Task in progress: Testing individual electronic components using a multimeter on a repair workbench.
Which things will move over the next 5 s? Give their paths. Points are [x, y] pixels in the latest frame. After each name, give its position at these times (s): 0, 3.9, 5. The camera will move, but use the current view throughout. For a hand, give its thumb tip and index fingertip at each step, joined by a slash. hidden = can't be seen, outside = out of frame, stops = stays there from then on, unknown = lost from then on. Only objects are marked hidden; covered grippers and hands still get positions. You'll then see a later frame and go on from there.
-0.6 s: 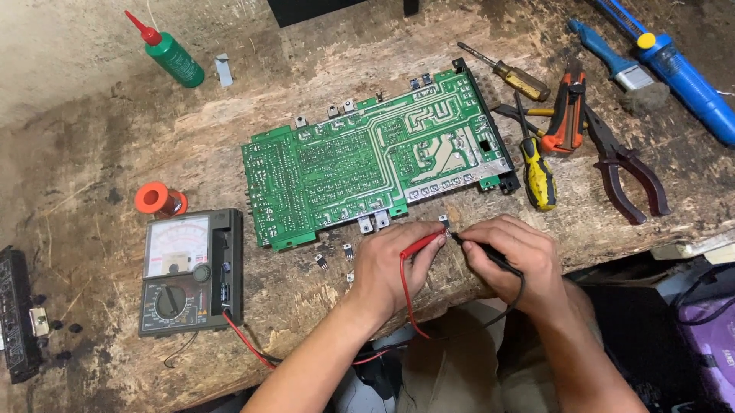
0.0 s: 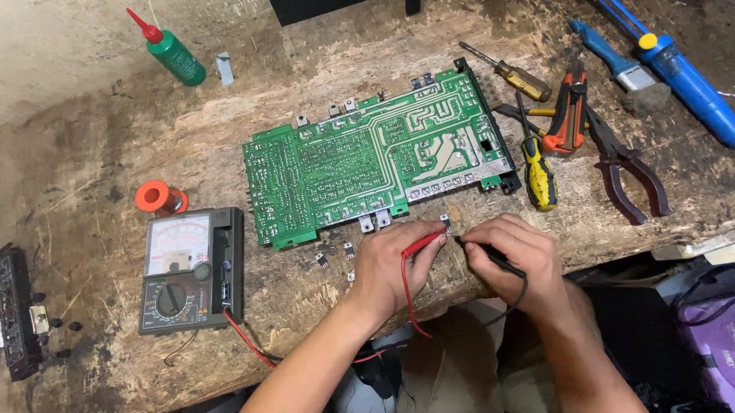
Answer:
red multimeter probe: [421, 243] [500, 228] [412, 246]
left hand: [442, 241]/[446, 231] [360, 315]/[351, 264] [434, 246]/[432, 230]
right hand: [464, 237]/[462, 244] [466, 357]/[457, 313] [465, 235]/[460, 233]

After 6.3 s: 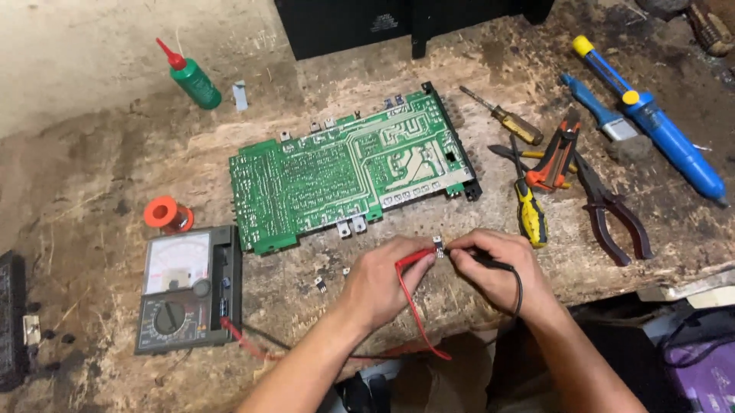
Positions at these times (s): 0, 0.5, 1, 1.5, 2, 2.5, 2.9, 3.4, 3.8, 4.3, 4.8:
black multimeter probe: [482, 259] [482, 257] [482, 256] [481, 257] [481, 257] [482, 259] [482, 258] [481, 256] [492, 253] [498, 253] [479, 244]
right hand: [453, 252]/[450, 251] [455, 250]/[450, 249] [454, 249]/[449, 248] [453, 249]/[449, 248] [455, 249]/[450, 250] [453, 251]/[451, 252] [454, 253]/[451, 252] [455, 249]/[449, 250] [460, 241]/[457, 234] [471, 235]/[456, 226] [459, 242]/[454, 233]

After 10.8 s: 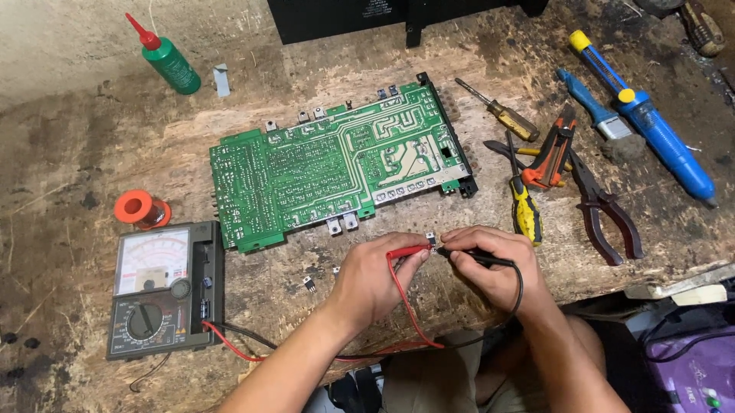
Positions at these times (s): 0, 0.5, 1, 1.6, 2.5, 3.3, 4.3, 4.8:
red multimeter probe: [407, 251] [407, 251] [405, 250] [404, 248] [391, 277] [396, 278] [394, 273] [396, 281]
black multimeter probe: [475, 257] [476, 257] [476, 256] [477, 254] [424, 278] [426, 274] [422, 275] [427, 281]
right hand: [453, 250]/[451, 252] [452, 251]/[452, 253] [452, 250]/[451, 252] [454, 248]/[453, 250] [634, 61]/[588, 28] [631, 32]/[618, 3] [617, 38]/[604, 21] outside

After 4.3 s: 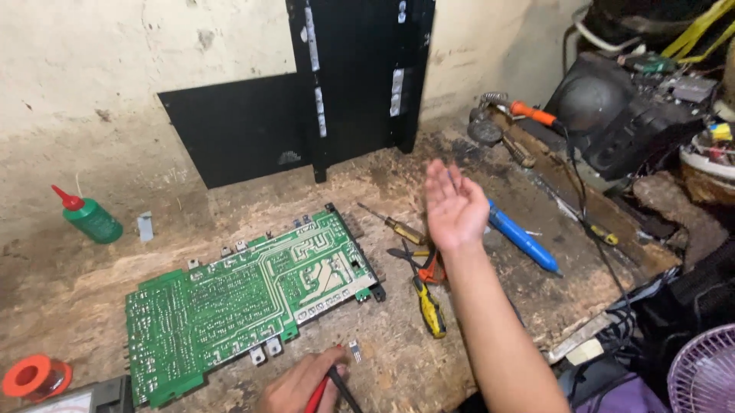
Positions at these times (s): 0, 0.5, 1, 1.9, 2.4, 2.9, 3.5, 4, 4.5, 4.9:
red multimeter probe: [317, 395] [320, 403] [315, 392] [308, 378] [317, 379] [316, 379] [313, 368] [322, 371] stops
black multimeter probe: [343, 390] [349, 395] [339, 388] [382, 307] [391, 310] [393, 312] [381, 344] [384, 349] stops
left hand: [343, 371]/[350, 356] [345, 372]/[351, 357] [336, 367]/[349, 356] [328, 363]/[328, 334] [341, 363]/[339, 339] [339, 361]/[341, 338] [334, 360]/[336, 352] [337, 366]/[343, 356] [341, 364]/[344, 351] [340, 370]/[346, 361]
right hand: [452, 177]/[442, 166] [639, 87]/[613, 108] [648, 36]/[608, 41] [371, 320]/[356, 304] [372, 308]/[369, 295] [375, 308]/[370, 295] [365, 343]/[361, 338] [364, 350]/[364, 353] [364, 348]/[365, 351] [360, 353]/[367, 354]

